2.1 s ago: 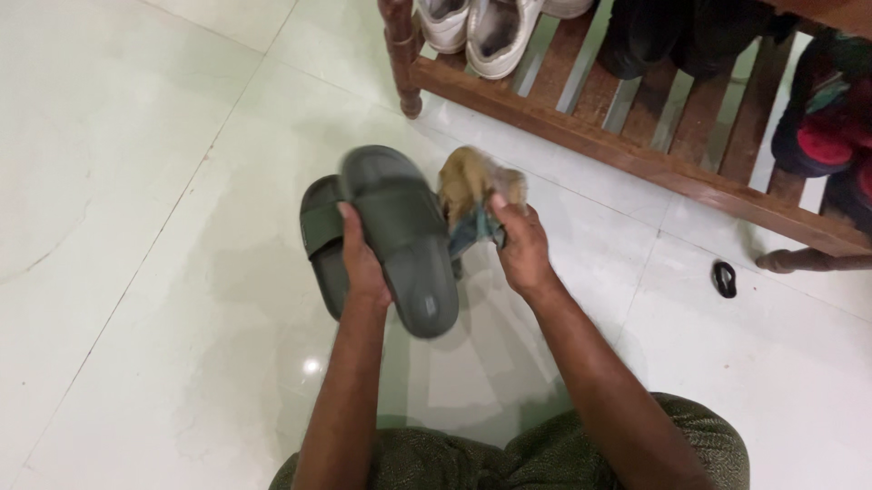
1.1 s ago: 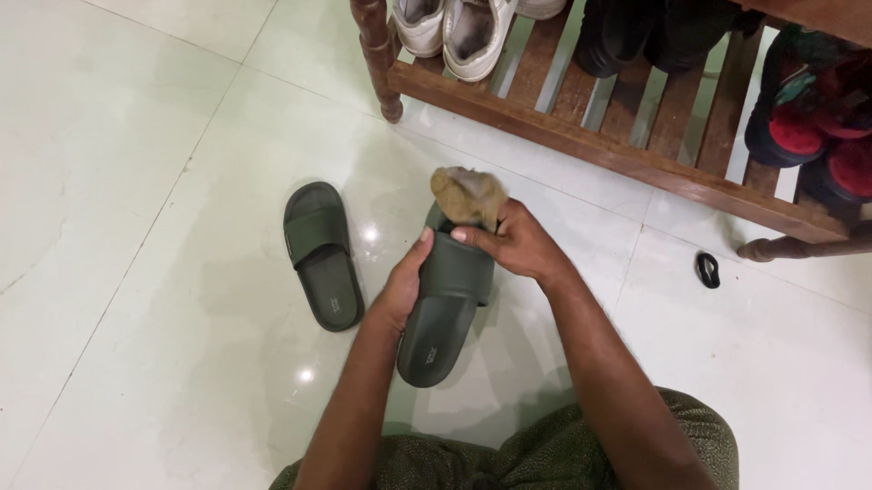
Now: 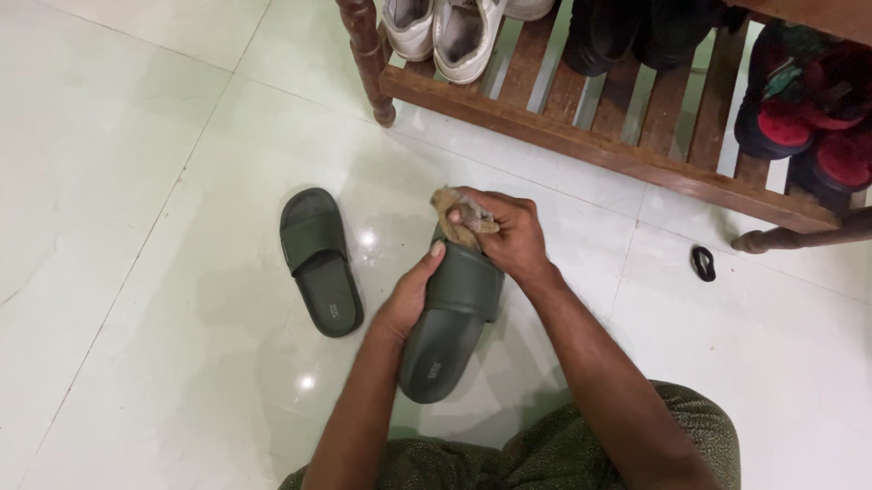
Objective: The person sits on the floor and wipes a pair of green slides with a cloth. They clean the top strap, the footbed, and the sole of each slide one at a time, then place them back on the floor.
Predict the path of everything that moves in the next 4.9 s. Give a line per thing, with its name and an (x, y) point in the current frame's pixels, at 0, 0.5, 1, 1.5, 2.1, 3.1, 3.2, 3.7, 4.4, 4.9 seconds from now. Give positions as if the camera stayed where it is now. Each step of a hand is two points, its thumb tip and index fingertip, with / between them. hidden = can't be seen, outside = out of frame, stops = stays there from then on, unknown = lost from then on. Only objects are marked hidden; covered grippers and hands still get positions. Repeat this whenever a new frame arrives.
green slide sandal: (454, 308) (444, 292) (459, 297) (439, 289) (387, 252) (361, 226) (397, 212) (494, 213) (430, 188) (433, 207)
brown and teal cloth: (462, 215) (463, 210) (448, 213) (452, 214) (445, 197) (432, 243) (477, 218) (587, 139) (476, 187) (535, 171)
left hand: (435, 242)/(467, 252) (417, 249)/(447, 248) (431, 237)/(444, 231) (411, 235)/(419, 226) (320, 212)/(352, 196) (284, 237)/(298, 211) (295, 223)/(320, 196) (432, 241)/(439, 232) (399, 235)/(394, 218) (382, 226)/(383, 208)
right hand: (454, 217)/(453, 187) (466, 217)/(458, 187) (447, 229)/(459, 211) (459, 233)/(446, 206) (450, 219)/(435, 218) (438, 214)/(437, 195) (483, 187)/(473, 177) (550, 167)/(542, 150) (478, 203)/(480, 181) (558, 155)/(553, 144)

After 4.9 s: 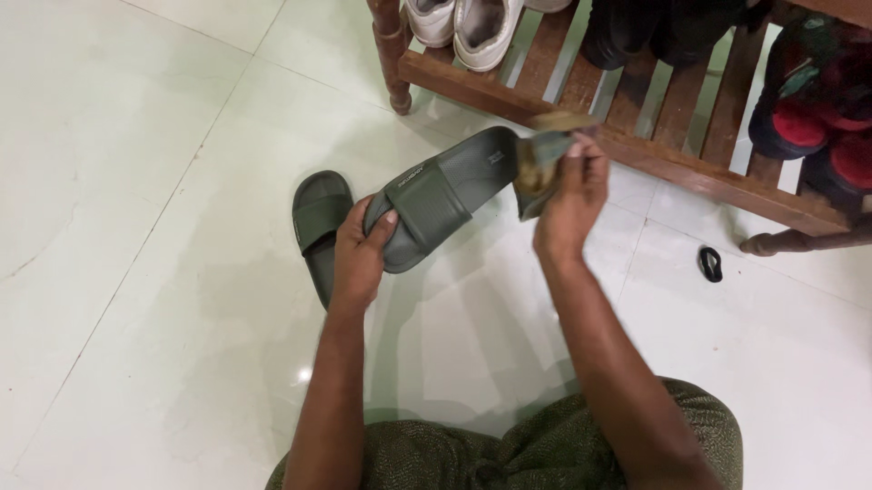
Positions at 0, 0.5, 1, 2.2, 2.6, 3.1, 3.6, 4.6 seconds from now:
green slide sandal: (443, 197) (431, 212) (396, 208) (387, 215) (372, 208) (466, 248) (452, 250) (404, 221)
brown and teal cloth: (545, 163) (456, 175) (450, 225) (392, 261) (426, 209) (481, 156) (476, 170) (429, 232)
left hand: (392, 214)/(393, 197) (381, 217)/(386, 201) (349, 231)/(379, 203) (344, 216)/(394, 196) (340, 207)/(375, 188) (473, 253)/(459, 214) (418, 232)/(468, 229) (372, 219)/(416, 204)
right hand: (569, 147)/(564, 136) (480, 199)/(473, 176) (448, 230)/(430, 220) (401, 272)/(401, 231) (437, 223)/(425, 192) (484, 172)/(486, 142) (482, 181)/(473, 166) (439, 227)/(433, 218)

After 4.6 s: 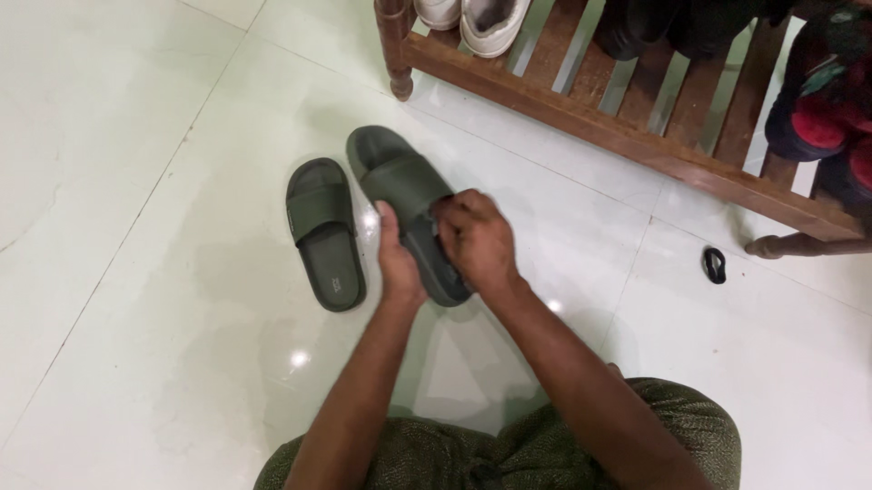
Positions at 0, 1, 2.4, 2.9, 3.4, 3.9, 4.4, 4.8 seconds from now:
green slide sandal: (409, 211) (428, 200) (428, 200) (391, 218) (444, 225) (461, 249) (405, 190) (433, 202)
brown and teal cloth: (439, 225) (563, 204) (563, 204) (466, 252) (520, 237) (543, 170) (394, 245) (458, 220)
black shoe: (713, 26) (749, 19) (781, 23) (748, 24) stops
left hand: (376, 208)/(421, 194) (621, 53)/(588, 19) (566, 97)/(556, 66) (437, 238)/(359, 224) (453, 266)/(431, 218) (418, 284)/(461, 250) (372, 225)/(408, 210) (423, 226)/(419, 201)
right hand: (445, 219)/(439, 209) (681, 56)/(735, 16) (648, 86)/(712, 54) (480, 245)/(476, 224) (471, 222)/(494, 180) (530, 147)/(511, 131) (420, 261)/(399, 231) (490, 186)/(472, 169)

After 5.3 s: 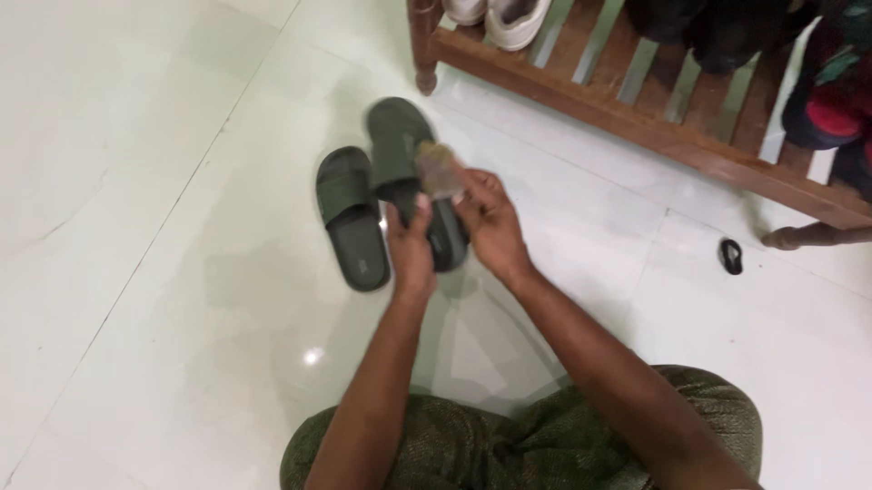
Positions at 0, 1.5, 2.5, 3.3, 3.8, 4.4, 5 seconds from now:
green slide sandal: (411, 177) (454, 207) (476, 204) stops
green slide sandal: (352, 218) (352, 218) (341, 220) (423, 229) (403, 224) (430, 207) (454, 215)
brown and teal cloth: (439, 170) (484, 215) (382, 250) (435, 290) (431, 252) (414, 150) (445, 151)
left hand: (420, 203)/(405, 190) (414, 215)/(397, 215) (308, 241)/(357, 209) (367, 240)/(429, 210) (364, 232)/(421, 209) (402, 213)/(436, 200) (424, 224)/(460, 211)
right hand: (456, 198)/(451, 177) (470, 251)/(492, 204) (392, 316)/(374, 269) (443, 275)/(429, 244) (439, 293)/(425, 248) (443, 244)/(425, 207) (459, 257)/(444, 211)

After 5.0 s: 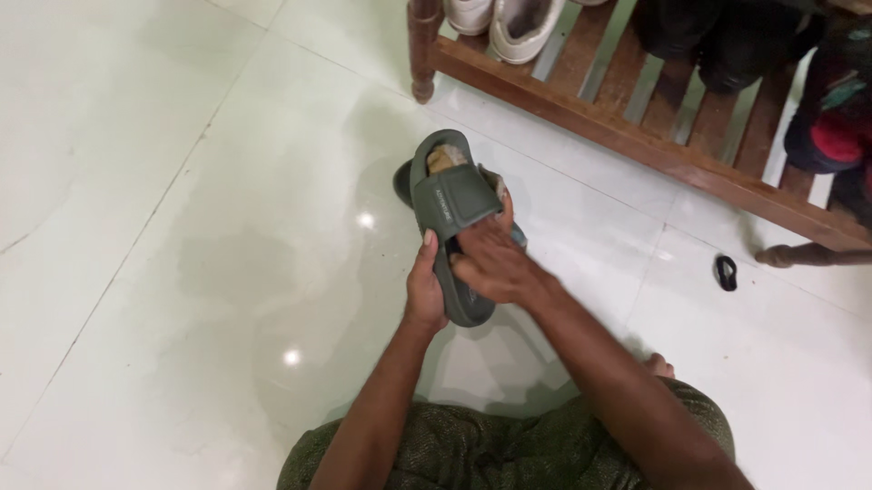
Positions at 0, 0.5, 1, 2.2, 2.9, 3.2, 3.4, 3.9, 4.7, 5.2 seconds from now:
green slide sandal: (452, 223) (366, 197) (383, 198) (455, 226) (457, 229) (359, 202) (462, 225) (363, 206) (423, 210) (475, 246)
brown and teal cloth: (447, 161) (408, 232) (429, 228) (453, 162) (458, 164) (390, 232) (396, 240) (408, 255) (482, 204) (554, 170)
left hand: (422, 233)/(458, 219) (345, 217)/(394, 198) (360, 212)/(403, 194) (428, 233)/(457, 216) (429, 236)/(458, 221) (343, 214)/(384, 199) (426, 230)/(455, 217) (335, 215)/(383, 200) (412, 229)/(416, 198) (438, 250)/(469, 240)
right hand: (459, 268)/(443, 220) (409, 302)/(402, 247) (409, 293)/(410, 237) (435, 252)/(437, 215) (431, 258)/(439, 219) (393, 325)/(405, 249) (441, 254)/(444, 204) (425, 278)/(408, 259) (473, 231)/(471, 207) (568, 144)/(561, 130)

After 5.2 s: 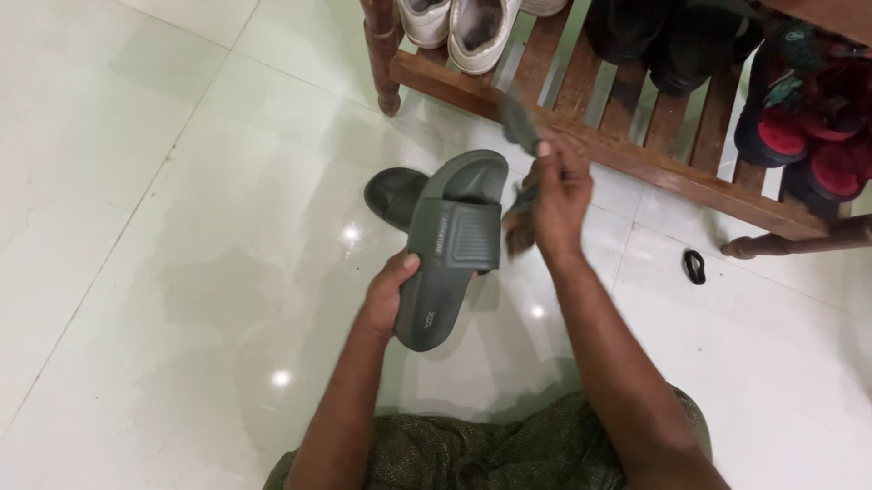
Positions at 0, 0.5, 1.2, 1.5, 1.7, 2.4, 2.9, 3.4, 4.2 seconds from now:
green slide sandal: (451, 249) (453, 271) (436, 256) (443, 256) (446, 262) (408, 231) (433, 255) (437, 240) (413, 226)
brown and teal cloth: (522, 170) (486, 190) (546, 128) (475, 175) (455, 166) (530, 146) (455, 166) (473, 188) (437, 179)
left hand: (414, 255)/(445, 243) (435, 286)/(448, 250) (415, 274)/(425, 229) (425, 278)/(432, 233) (432, 283)/(440, 240) (399, 262)/(397, 221) (422, 274)/(427, 233) (420, 266)/(419, 222) (384, 231)/(414, 225)
right hand: (533, 144)/(526, 131) (490, 193)/(473, 163) (517, 181)/(527, 141) (472, 197)/(474, 157) (470, 201)/(450, 186) (541, 167)/(535, 140) (478, 214)/(448, 198) (493, 206)/(466, 178) (441, 208)/(436, 183)

